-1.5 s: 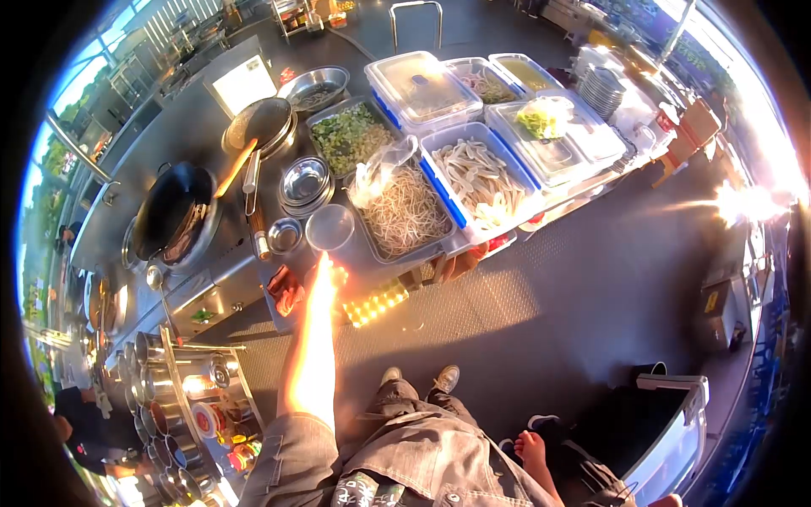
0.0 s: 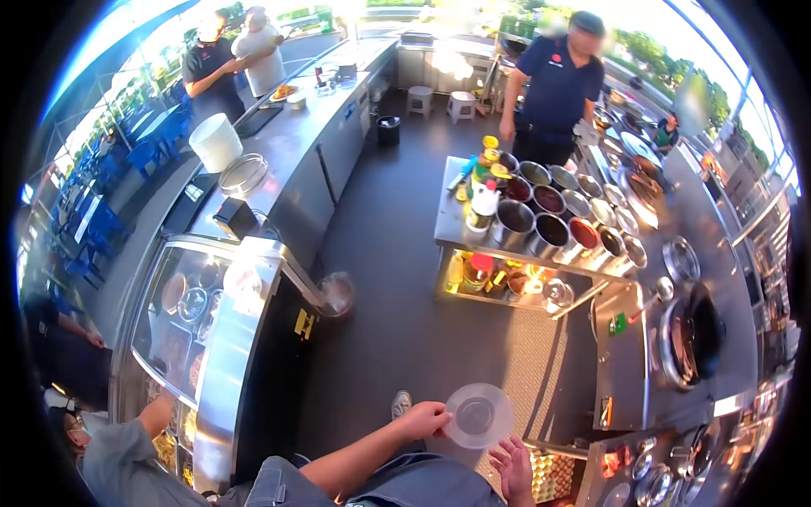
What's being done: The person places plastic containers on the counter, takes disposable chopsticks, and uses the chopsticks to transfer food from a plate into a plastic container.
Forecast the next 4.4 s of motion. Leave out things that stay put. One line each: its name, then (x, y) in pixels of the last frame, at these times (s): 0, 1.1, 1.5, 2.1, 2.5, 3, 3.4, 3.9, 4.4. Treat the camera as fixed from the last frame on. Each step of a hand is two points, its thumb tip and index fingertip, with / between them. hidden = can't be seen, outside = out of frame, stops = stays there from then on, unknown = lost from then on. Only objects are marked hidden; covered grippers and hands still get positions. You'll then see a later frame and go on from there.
clear round plastic container: (478, 416) (307, 140) (298, 126) (298, 115) stops
left hand: (453, 413)/(450, 423) (302, 145)/(305, 147) (296, 128)/(300, 130) (362, 85)/(363, 86) (378, 73)/(378, 74) (374, 53)/(365, 54) (367, 52)/(358, 49) (358, 45)/(353, 51) (368, 38)/(364, 44)
right hand: (519, 450)/(513, 439) (388, 134)/(386, 139) (412, 129)/(413, 134) (435, 99)/(435, 102) (437, 83)/(438, 85) (450, 78)/(451, 80) (444, 67)/(445, 69) (403, 47)/(403, 49) (374, 45)/(375, 46)

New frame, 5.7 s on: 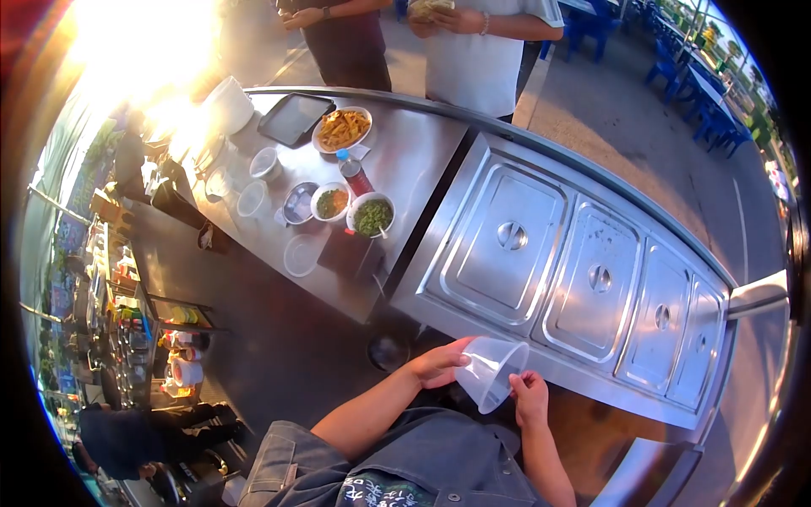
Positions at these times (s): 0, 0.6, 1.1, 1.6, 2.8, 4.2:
clear round plastic container: (493, 373) (492, 376) (503, 352) (500, 341) (487, 318) (189, 284)
clear round plastic container: (488, 371) (487, 375) (502, 353) (500, 342) (503, 319) hidden
left hand: (468, 360)/(493, 341) (467, 356)/(494, 346) (475, 332)/(480, 328) (476, 330)/(469, 327) (466, 325)/(461, 325) (180, 295)/(179, 300)
right hand: (511, 376)/(517, 378) (512, 383)/(520, 388) (529, 368)/(533, 371) (520, 356)/(525, 358) (527, 346)/(530, 344) unknown

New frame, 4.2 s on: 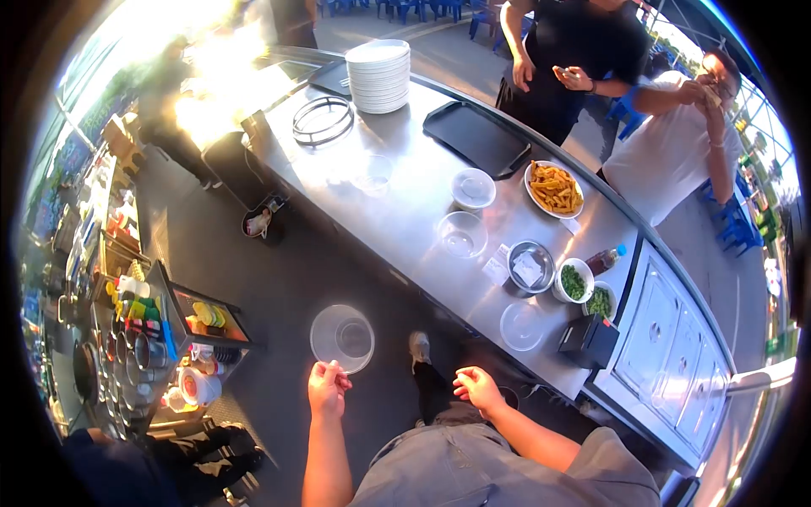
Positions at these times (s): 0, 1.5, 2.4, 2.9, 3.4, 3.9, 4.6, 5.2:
clear round plastic container: (342, 338) (351, 176) hidden hidden hidden hidden hidden hidden
left hand: (335, 361)/(332, 369) (258, 174)/(264, 179) (171, 213)/(175, 216) (139, 215)/(142, 216) (116, 205)/(118, 205) (106, 184)/(107, 184) (103, 165)/(104, 166) (101, 163)/(101, 163)

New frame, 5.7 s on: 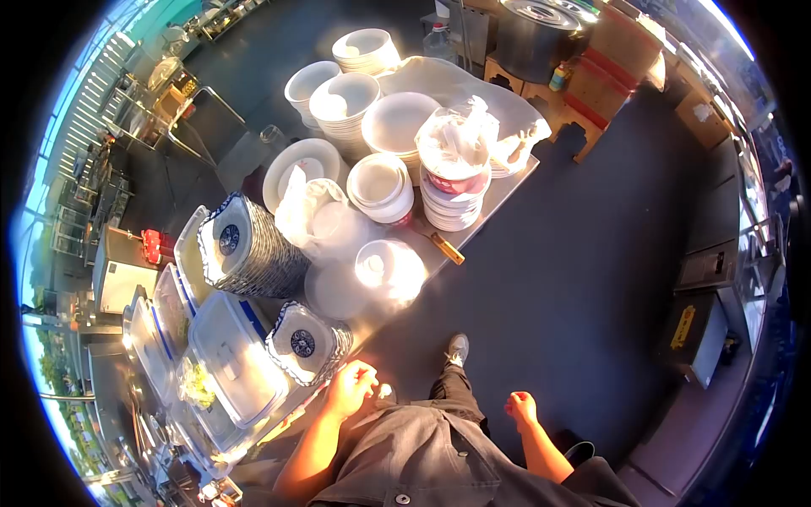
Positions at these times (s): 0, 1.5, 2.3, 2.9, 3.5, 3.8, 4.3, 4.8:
left hand: (373, 374)/(375, 376) (341, 486)/(346, 484) outside outside outside outside outside outside
right hand: (511, 394)/(510, 395) (421, 354)/(427, 352) (328, 452)/(332, 452) (267, 486)/(269, 485) outside outside outside outside

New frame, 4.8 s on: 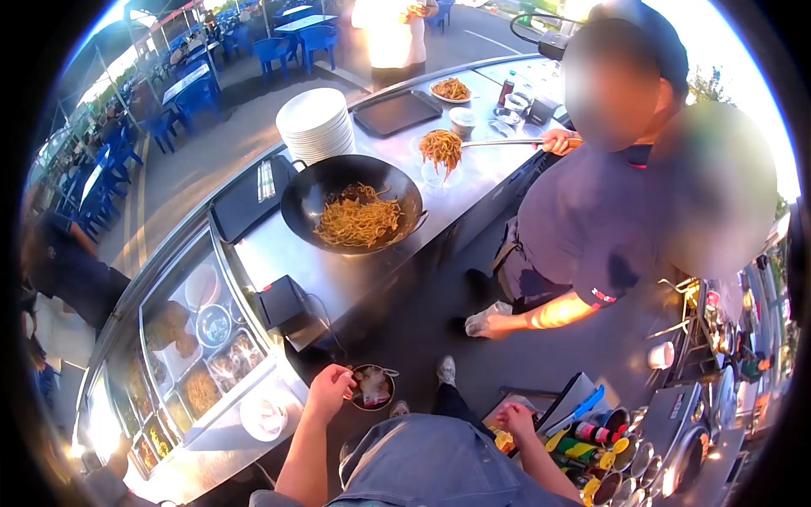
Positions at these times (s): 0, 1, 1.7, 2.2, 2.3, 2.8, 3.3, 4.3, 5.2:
pair of disposable chopsticks: hidden (256, 171) (255, 176) (257, 179) (257, 180) (258, 180) (221, 168) (581, 283) (567, 297)
left hand: (347, 374)/(351, 376) (245, 210)/(245, 210) (256, 206)/(257, 204) (254, 204)/(250, 204) (254, 206)/(250, 206) (259, 203)/(253, 203) (230, 198)/(230, 200) (532, 323)/(525, 336) (369, 396)/(364, 402)
right hand: (506, 405)/(503, 404) (493, 302)/(478, 312) (463, 211)/(462, 207) (494, 274)/(497, 280) (522, 327)/(526, 331) (534, 359)/(533, 366) (514, 347)/(520, 350) (592, 273)/(569, 265) (604, 268)/(583, 274)

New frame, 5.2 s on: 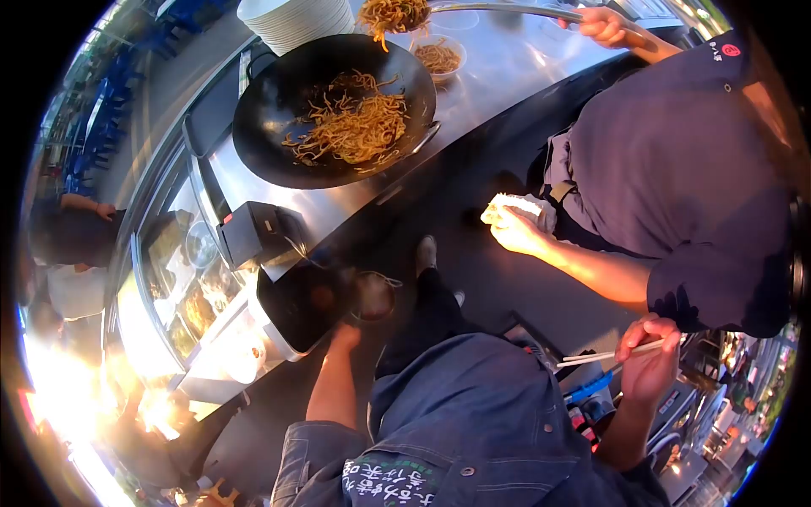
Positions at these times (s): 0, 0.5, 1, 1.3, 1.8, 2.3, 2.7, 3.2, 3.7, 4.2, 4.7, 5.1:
clear round plastic container: hidden hidden hidden hidden hidden hidden hidden outside (642, 4) outside (608, 27) (590, 33)
pair of disposable chopsticks: (611, 355) (652, 348) hidden hidden hidden (618, 244) (641, 69) (626, 8) (621, 14) (587, 23) (540, 30) (549, 15)
left hand: (355, 327)/(350, 332) (604, 366)/(629, 328) (603, 292)/(596, 289) (630, 284)/(622, 281) (615, 264)/(605, 263) (621, 235)/(615, 241) (652, 84)/(650, 83) (636, 18)/(625, 8) (633, 21)/(620, 13) (599, 31)/(597, 32) (555, 36)/(556, 40) (568, 22)/(564, 23)
right hand: (681, 339)/(650, 327) (683, 354)/(664, 328) (762, 326)/(759, 293) (773, 315)/(764, 284) (773, 256)/(762, 238) (740, 154)/(730, 146) (706, 94)/(701, 93) (676, 34)/(674, 35) (645, 14)/(643, 20) (660, 6)/(657, 5) (615, 35)/(619, 39) (608, 22)/(605, 25)

